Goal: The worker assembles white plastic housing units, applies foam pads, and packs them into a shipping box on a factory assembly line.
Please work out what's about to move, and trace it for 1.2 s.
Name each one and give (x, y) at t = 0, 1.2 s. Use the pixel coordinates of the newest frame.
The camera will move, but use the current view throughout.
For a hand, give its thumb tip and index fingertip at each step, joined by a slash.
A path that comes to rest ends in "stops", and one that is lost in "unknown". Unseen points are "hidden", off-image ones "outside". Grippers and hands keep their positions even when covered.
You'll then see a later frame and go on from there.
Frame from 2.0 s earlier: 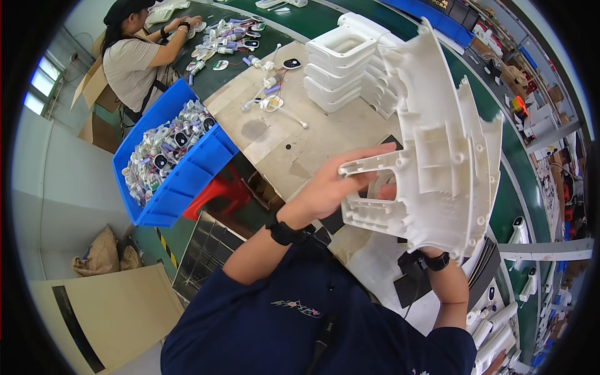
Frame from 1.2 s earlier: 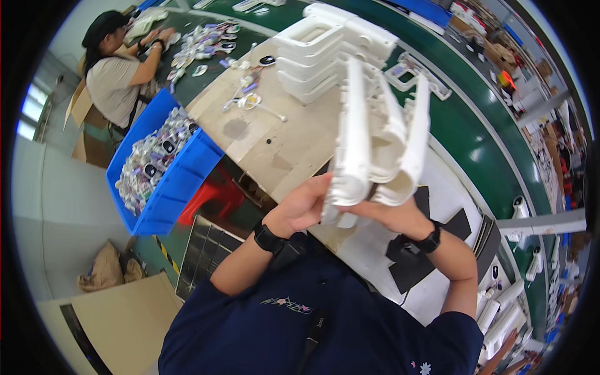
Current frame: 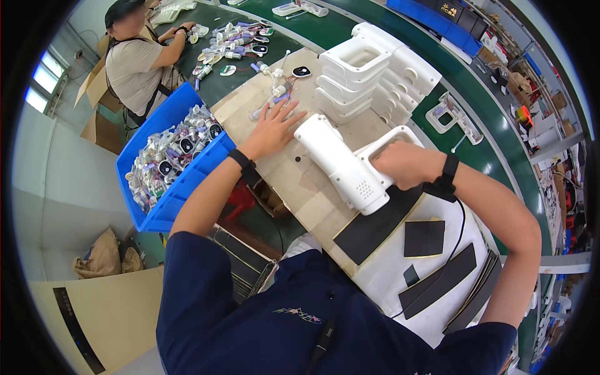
stack of white housing shells: (352, 167) (333, 138)
left hand: (292, 128)/(299, 119) (317, 136)/(307, 139)
right hand: (401, 175)/(390, 172) (374, 149)/(358, 140)

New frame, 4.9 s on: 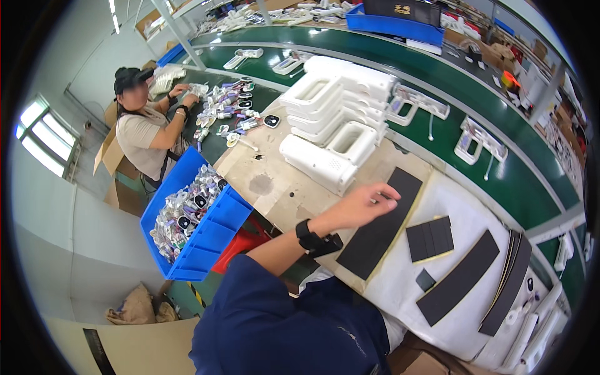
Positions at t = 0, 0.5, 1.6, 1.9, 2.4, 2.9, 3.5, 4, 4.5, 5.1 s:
stack of white housing shells: hidden hidden (334, 210) (311, 204) (324, 156) (325, 151) stops
black foam pad sheet with yellow backing: (429, 239) (429, 239) (429, 239) (429, 239) (429, 239) (429, 239) (426, 234) (449, 226) (439, 213) (448, 216)
open white housing with wiring: (481, 139) (481, 139) (481, 139) (481, 139) (481, 139) (481, 139) (481, 139) (481, 139) (503, 161) (527, 161)
left hand: (394, 206)/(397, 199) (418, 238)/(431, 215) (304, 199)/(326, 161) (272, 189)/(293, 154) (265, 175)/(270, 169) (341, 201)/(341, 192) (424, 237)/(425, 204) (447, 222)/(444, 214) (439, 206)/(440, 200) (450, 209)/(450, 203)

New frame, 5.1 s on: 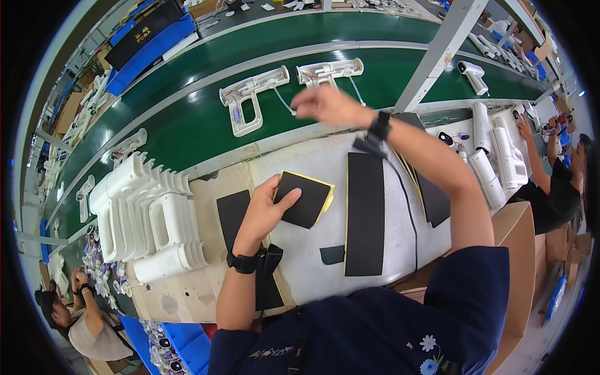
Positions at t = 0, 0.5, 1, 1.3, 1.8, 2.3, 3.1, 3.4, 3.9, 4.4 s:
black foam pad sheet with yellow backing: (303, 199) (286, 198) (287, 191) (292, 194) (291, 211) (290, 230) (268, 250) (267, 249) (267, 249) (259, 230)
white housing cover shell: (114, 187) (114, 187) (114, 187) (114, 187) (114, 187) (114, 187) (356, 50) (370, 67) (372, 75) (382, 71)
small black foam pad: hidden hidden hidden (300, 149) (344, 82) hidden hidden hidden hidden hidden
left hand: (300, 190)/(297, 180) (276, 184)/(282, 180) (281, 173)/(276, 168) (288, 180)/(281, 170) (283, 195)/(281, 187) (286, 210)/(286, 199) (259, 240)/(256, 228) (259, 241)/(256, 229) (258, 240)/(255, 230) (253, 219)/(249, 208)
right hand: (304, 114)/(298, 108) (333, 68)/(329, 60) (307, 165)/(295, 160) (311, 143)/(303, 137) (338, 88)/(346, 81) (203, 126)/(196, 112) (365, 40)/(347, 27) (386, 60)/(368, 49) (388, 70)/(367, 54) (341, 58)/(328, 49)

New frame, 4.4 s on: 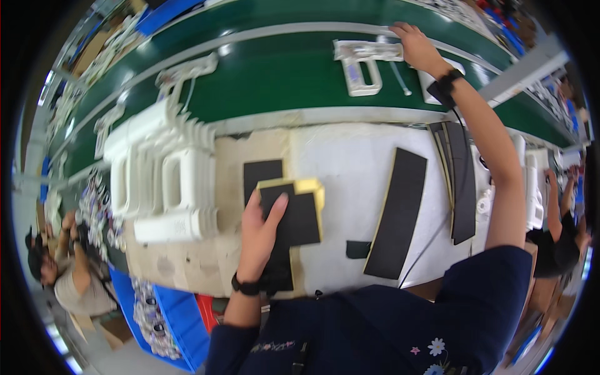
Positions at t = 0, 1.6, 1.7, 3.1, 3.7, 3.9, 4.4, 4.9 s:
black foam pad sheet with yellow backing: (292, 213) (321, 192) (320, 192) (302, 189) (299, 196) stops
open white housing with wiring: (364, 59) (371, 59) (364, 59) (300, 54) stops
white housing cover shell: (136, 136) (136, 136) (136, 136) (136, 136) (136, 136) (136, 136) (122, 149) (339, 51)
left hand: (283, 197)/(280, 184) (313, 169)/(316, 165) (312, 169)/(316, 165) (304, 176)/(298, 170) (287, 178)/(293, 175) (293, 179)/(297, 171) (294, 176)/(295, 171) (295, 179)/(296, 176)
right hand: (403, 48)/(391, 34) (375, 81)/(379, 77) (368, 81)/(373, 77) (301, 157)/(291, 154) (320, 69)/(298, 73) (325, 69)/(302, 73) (143, 145)/(127, 125) (361, 49)/(341, 29)

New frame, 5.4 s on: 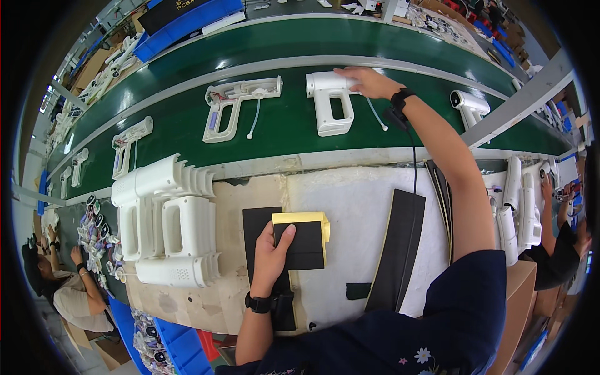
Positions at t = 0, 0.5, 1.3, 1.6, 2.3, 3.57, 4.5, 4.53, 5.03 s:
black foam pad sheet with yellow backing: (301, 241) (302, 240) (290, 234) (288, 230) (289, 221) (282, 213) stops
white housing cover shell: (334, 91) (342, 93) (400, 95) stops
white housing cover shell: (142, 186) (142, 186) (142, 186) (142, 186) (142, 186) (142, 186) (137, 145) (155, 123) (305, 84)
left hand: (293, 226)/(293, 222) (294, 226)/(293, 220) (278, 214)/(279, 214) (277, 213)/(275, 206) (292, 218)/(282, 207) (285, 211)/(278, 198) stops
right hand: (354, 89)/(334, 71) (346, 61)/(353, 67) (306, 211)/(296, 203) (301, 214)/(302, 211) (267, 83)/(270, 74) (279, 100)/(262, 104) (174, 144)/(162, 109) (194, 123)/(185, 88) (330, 83)/(320, 61)

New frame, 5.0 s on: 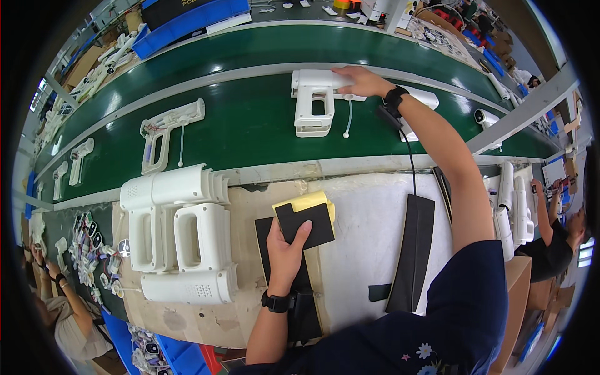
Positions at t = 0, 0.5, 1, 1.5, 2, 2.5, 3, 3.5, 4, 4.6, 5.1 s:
black foam pad sheet with yellow backing: (306, 221) (305, 221) (305, 222) (305, 224) (311, 223) (321, 227) (307, 220) (298, 213) stops
white housing cover shell: (319, 90) (326, 89) (334, 94) (337, 96) (364, 101) (364, 101) (364, 101) (364, 101) (364, 101) hidden hidden
small black foam pad: hidden hidden hidden hidden (301, 224) (299, 222) (194, 106) (187, 125) stops
right hand: (341, 91)/(331, 68) (346, 92)/(338, 70) (347, 90)/(342, 73) (345, 72)/(352, 77) (319, 128)/(311, 121) (308, 195)/(306, 190) (204, 107)/(208, 101) (237, 132)/(237, 129) (319, 201)/(310, 198) (214, 121)/(202, 124) (221, 131)/(205, 136)

